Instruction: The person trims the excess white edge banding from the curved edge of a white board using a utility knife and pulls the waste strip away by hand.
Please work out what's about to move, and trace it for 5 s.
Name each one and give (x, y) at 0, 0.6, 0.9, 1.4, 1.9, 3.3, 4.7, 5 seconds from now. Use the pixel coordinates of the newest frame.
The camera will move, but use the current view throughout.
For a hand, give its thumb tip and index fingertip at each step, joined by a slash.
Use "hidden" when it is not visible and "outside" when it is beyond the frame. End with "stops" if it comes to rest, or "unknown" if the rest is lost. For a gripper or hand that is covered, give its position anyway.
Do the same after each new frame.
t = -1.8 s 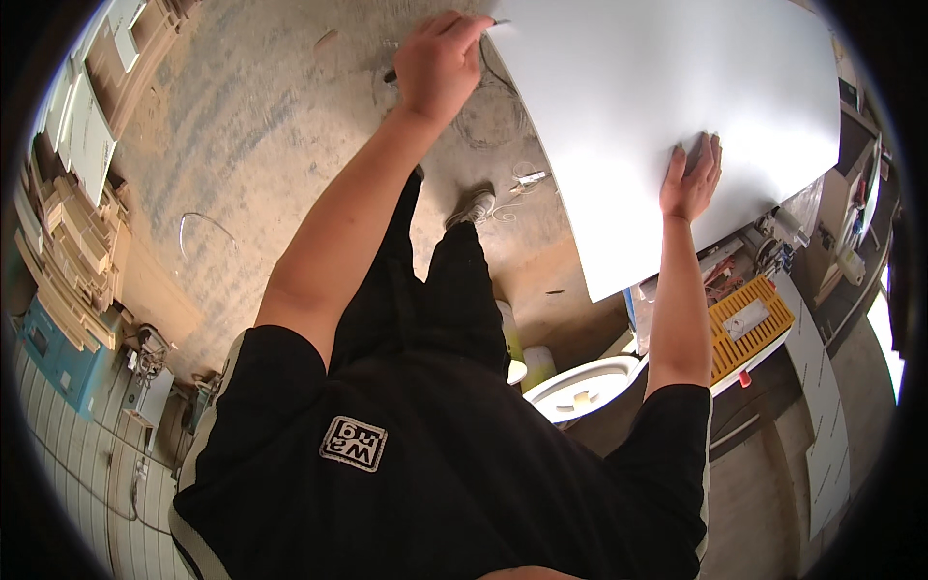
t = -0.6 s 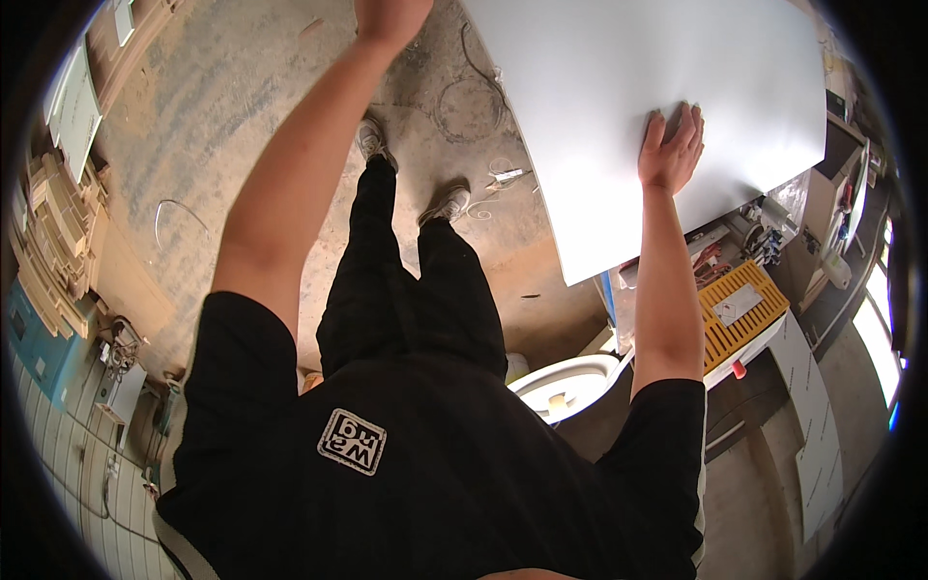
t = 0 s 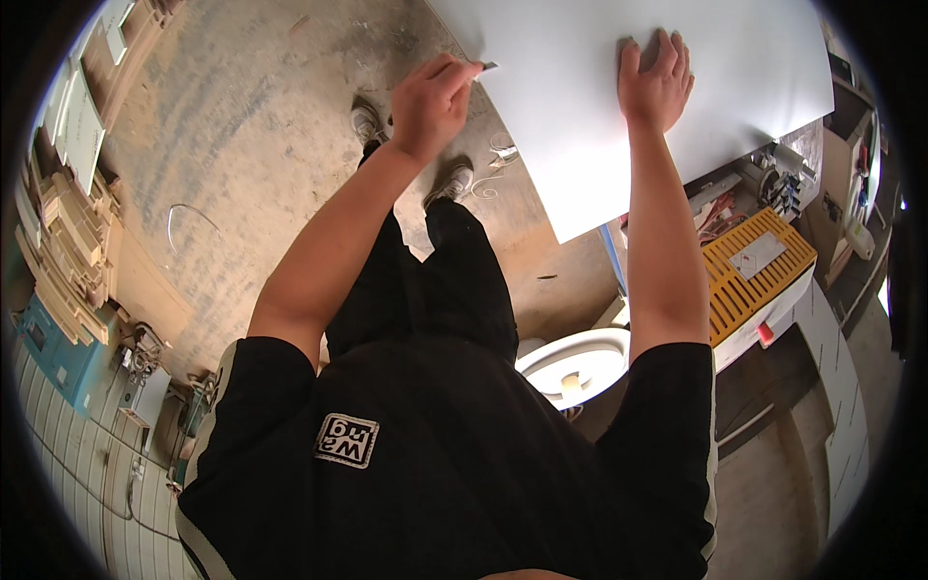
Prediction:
black utility knife: (457, 80) (538, 285) (370, 41) outside (516, 236) (418, 48) (434, 48) (438, 47)
left hand: (466, 78)/(478, 72) (539, 283)/(554, 282) (380, 36)/(381, 28) outside (551, 250)/(567, 243) (458, 43)/(460, 51) (456, 59)/(466, 55) (464, 57)/(454, 58)

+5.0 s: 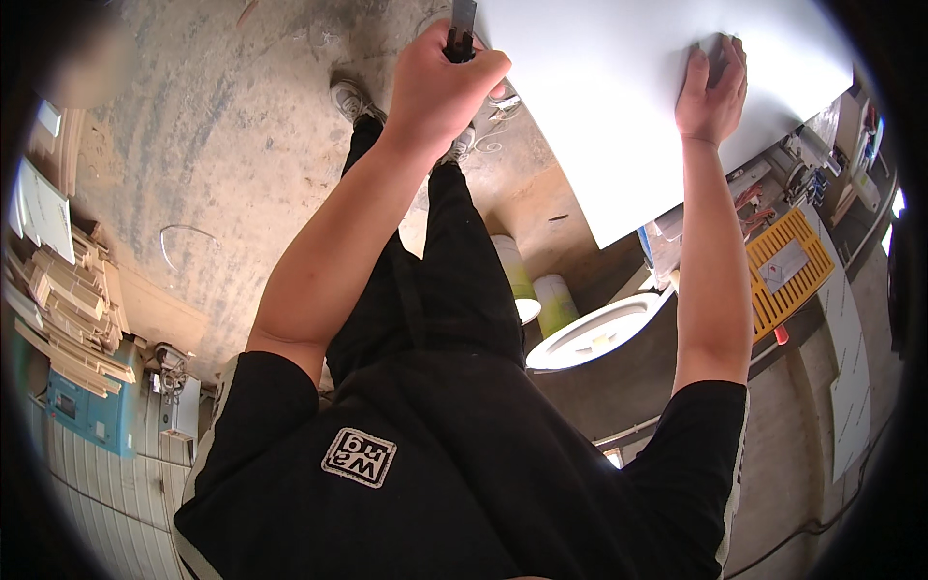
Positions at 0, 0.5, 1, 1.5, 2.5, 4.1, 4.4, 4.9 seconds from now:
black utility knife: (460, 51) (442, 60) (432, 74) (443, 74) (506, 150) (689, 137) (693, 120) (694, 115)
left hand: (498, 64)/(483, 64) (483, 67)/(492, 56) (481, 63)/(478, 58) (502, 59)/(470, 64) (549, 121)/(526, 125) (660, 155)/(674, 134) (671, 152)/(684, 130) (679, 156)/(691, 134)
right hand: (696, 51)/(721, 38) (695, 51)/(723, 39) (698, 54)/(725, 43) (698, 55)/(725, 45) (698, 45)/(724, 37) (580, 210)/(564, 199) (581, 207)/(564, 197) (591, 219)/(575, 202)

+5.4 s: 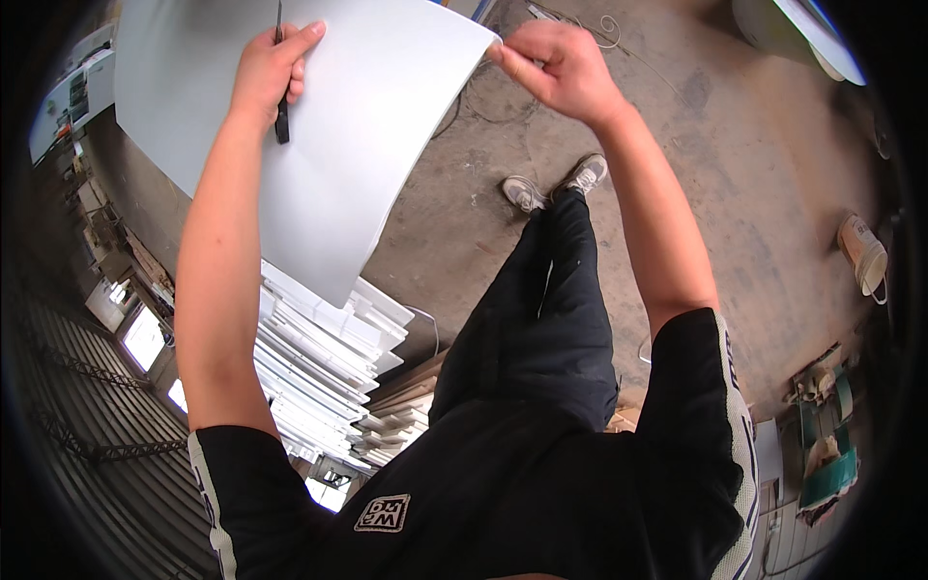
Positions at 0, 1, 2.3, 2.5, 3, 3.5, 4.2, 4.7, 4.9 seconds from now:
black utility knife: (280, 72) (280, 82) (276, 138) (276, 131) (269, 129) (271, 130) (299, 296) (376, 301) (361, 292)
white edge banding strip: (418, 162) (473, 207) (419, 247) (445, 249) (404, 186) (419, 293) (387, 328) (401, 332) (377, 325)
left hand: (325, 27)/(290, 56) (314, 16)/(303, 34) (314, 79)/(300, 105) (323, 78)/(304, 92) (311, 70)/(298, 82) (311, 72)/(296, 87) (299, 269)/(303, 278) (376, 296)/(388, 297) (365, 293)/(359, 291)
right hand: (493, 56)/(511, 60) (584, 304)/(578, 287) (412, 254)/(408, 232) (429, 243)/(428, 231) (420, 143)/(396, 132) (409, 280)/(401, 296) (408, 334)/(415, 333) (258, 121)/(248, 83) (259, 120)/(252, 78)

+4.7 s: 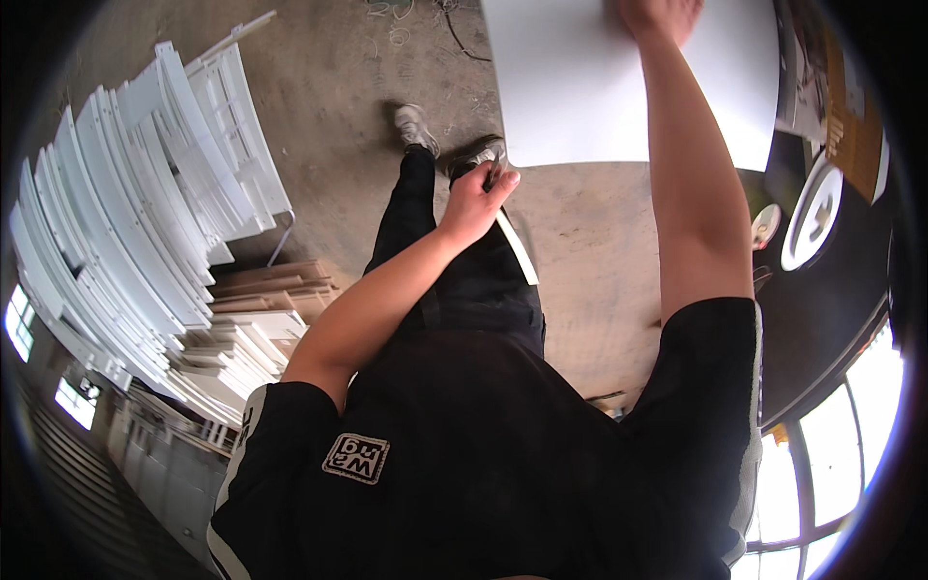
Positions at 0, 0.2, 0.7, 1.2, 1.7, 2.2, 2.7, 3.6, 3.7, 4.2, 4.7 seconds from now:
black utility knife: (486, 178) (467, 155) (141, 66) outside outside outside hidden hidden hidden hidden hidden
white edge banding strip: (508, 232) (467, 208) (162, 93) outside outside outside hidden hidden hidden hidden hidden
left hand: (516, 177)/(501, 184) (479, 161)/(465, 151) (148, 20)/(154, 28) outside outside outside unknown

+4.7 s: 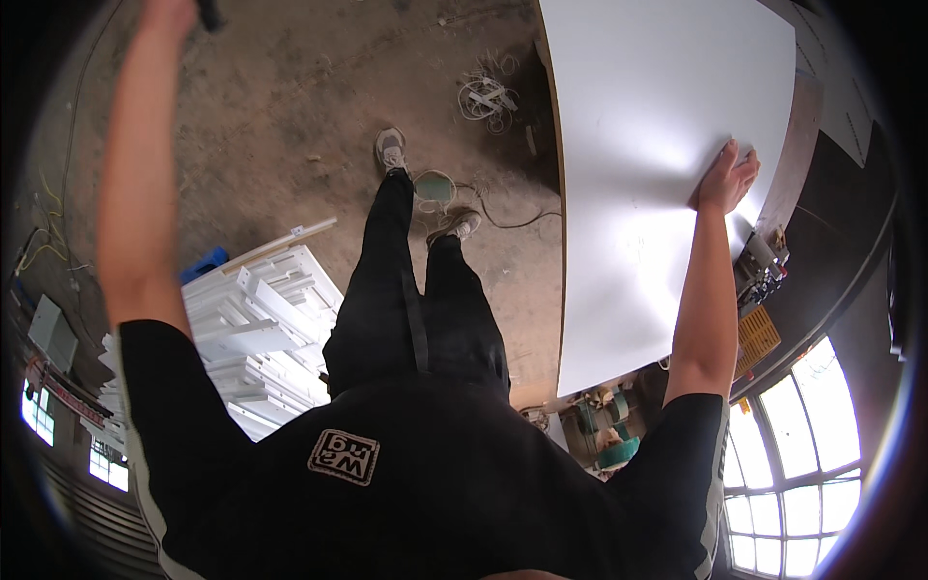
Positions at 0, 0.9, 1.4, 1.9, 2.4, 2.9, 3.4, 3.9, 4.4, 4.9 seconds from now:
black utility knife: (315, 183) (547, 271) (409, 317) (463, 333) (496, 236) (529, 235) (528, 232) (477, 272) (268, 381) (251, 414)
right hand: (731, 143)/(753, 153) (689, 199)/(722, 182) (613, 342)/(627, 343) (598, 358)/(591, 354) (574, 374)/(571, 366) (535, 380)/(531, 373) (515, 379)/(513, 371) (531, 353)/(530, 343) (526, 305)/(523, 292) (545, 322)/(546, 310)

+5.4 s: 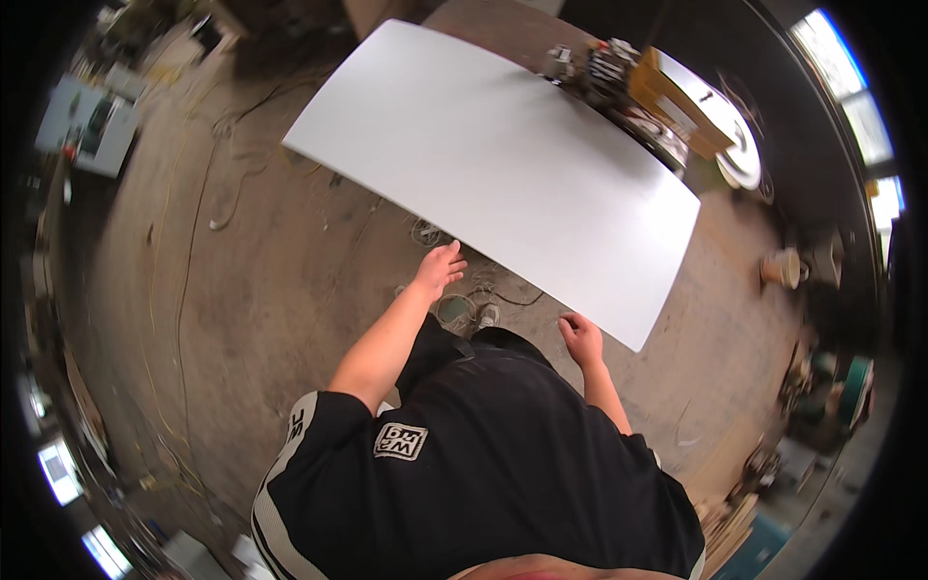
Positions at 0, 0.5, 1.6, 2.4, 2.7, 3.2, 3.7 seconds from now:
large white board: (500, 159) (520, 171) (544, 108) (511, 123) (497, 148) (472, 184) (500, 186)
left hand: (456, 246)/(458, 248) (457, 225)/(461, 232) (441, 65)/(445, 74) (435, 126)/(457, 144) (366, 164)/(389, 177) (360, 187)/(362, 204) (364, 191)/(352, 206)
right hand: (562, 322)/(565, 319) (614, 391)/(613, 388) (728, 430)/(719, 388) (702, 495)/(702, 469) (704, 338)/(700, 322) (647, 295)/(634, 298) (607, 174)/(629, 180)

